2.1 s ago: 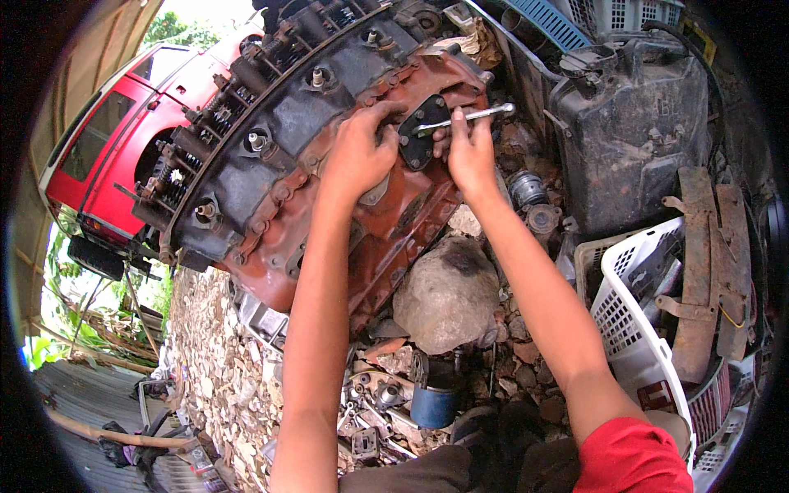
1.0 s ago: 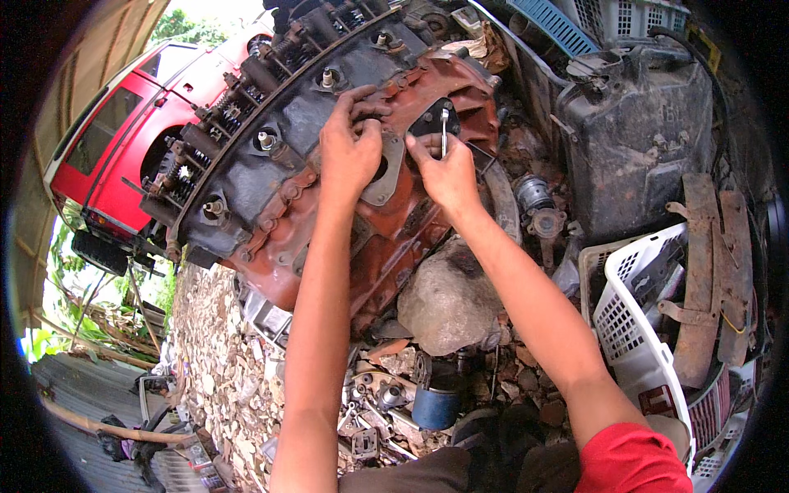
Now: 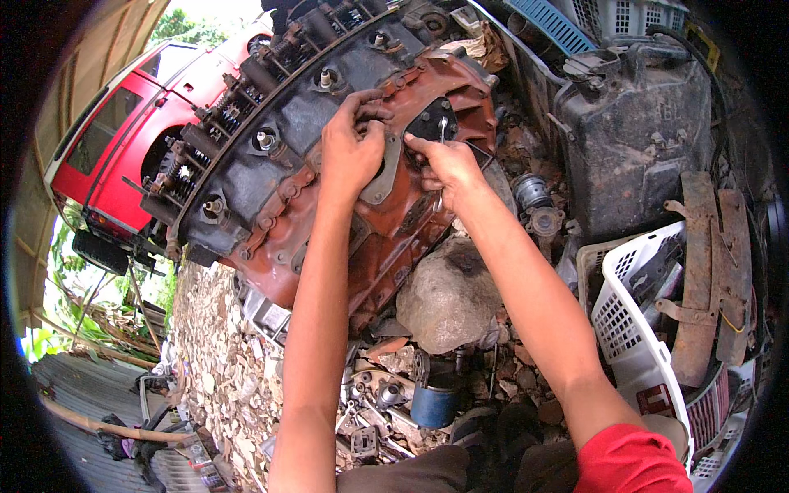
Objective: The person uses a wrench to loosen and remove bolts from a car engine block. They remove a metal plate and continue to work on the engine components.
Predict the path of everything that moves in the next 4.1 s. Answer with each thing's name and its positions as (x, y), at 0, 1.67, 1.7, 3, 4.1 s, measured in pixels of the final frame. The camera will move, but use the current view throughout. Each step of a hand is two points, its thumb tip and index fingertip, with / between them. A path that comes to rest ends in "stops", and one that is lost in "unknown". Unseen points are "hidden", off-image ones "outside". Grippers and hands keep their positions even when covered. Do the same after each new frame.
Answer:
silver ring wrench: (440, 163) (441, 142) (445, 142) (442, 156) (437, 157)

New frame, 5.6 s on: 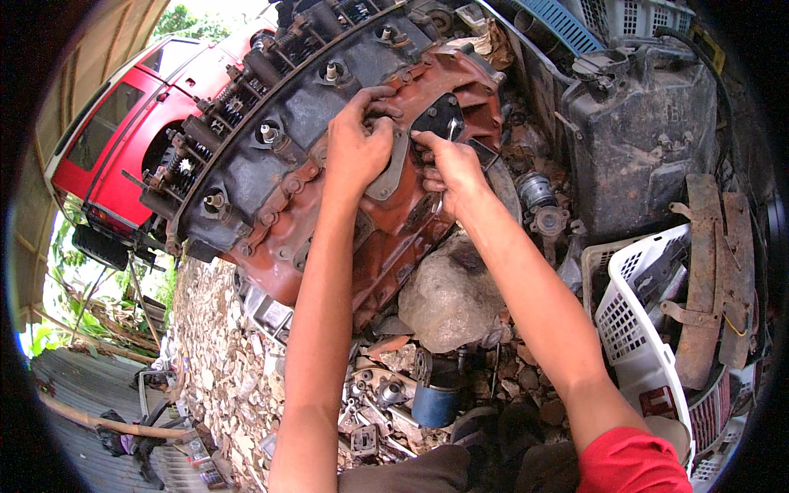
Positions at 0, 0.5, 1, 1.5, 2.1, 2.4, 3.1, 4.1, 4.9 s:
silver ring wrench: (445, 166) (444, 166) (447, 164) (443, 165) (442, 169) (443, 169) (443, 171) (449, 158) (469, 151)
right hand: (423, 125)/(420, 146) (424, 125)/(422, 144) (419, 128)/(422, 146) (419, 126)/(421, 146) (426, 127)/(421, 147) (425, 125)/(421, 145) (423, 131)/(421, 148) (417, 133)/(421, 142) (444, 127)/(437, 135)

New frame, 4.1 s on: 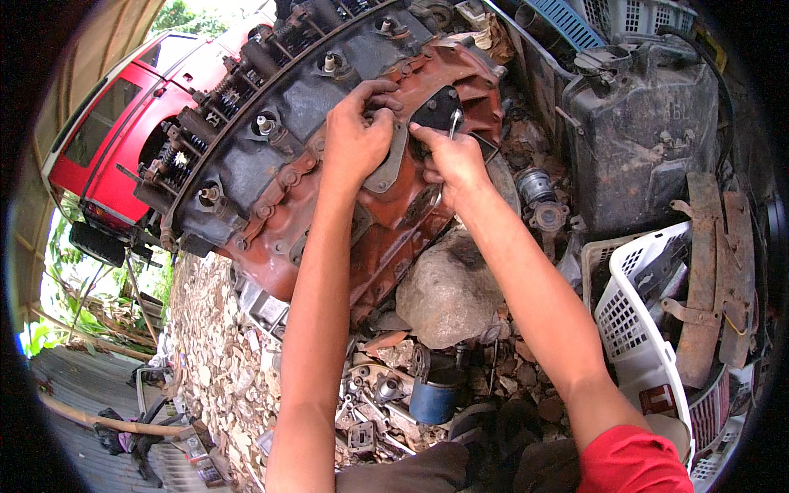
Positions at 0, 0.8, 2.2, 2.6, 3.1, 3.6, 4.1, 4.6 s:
silver ring wrench: (448, 153) (467, 145) (390, 386) (362, 372) (433, 157) (436, 120) (431, 139) (424, 148)
left hand: (379, 112)/(392, 86) (396, 109)/(398, 89) (352, 401)/(349, 395) (307, 380)/(306, 371) (326, 255)/(322, 211) (409, 120)/(402, 91) (420, 114)/(429, 96) (423, 115)/(427, 94)
right hand: (414, 127)/(419, 136) (442, 121)/(435, 129) (385, 397)/(390, 385) (365, 382)/(366, 371) (430, 160)/(416, 152) (431, 137)/(445, 109) (418, 148)/(438, 105) (418, 160)/(432, 145)

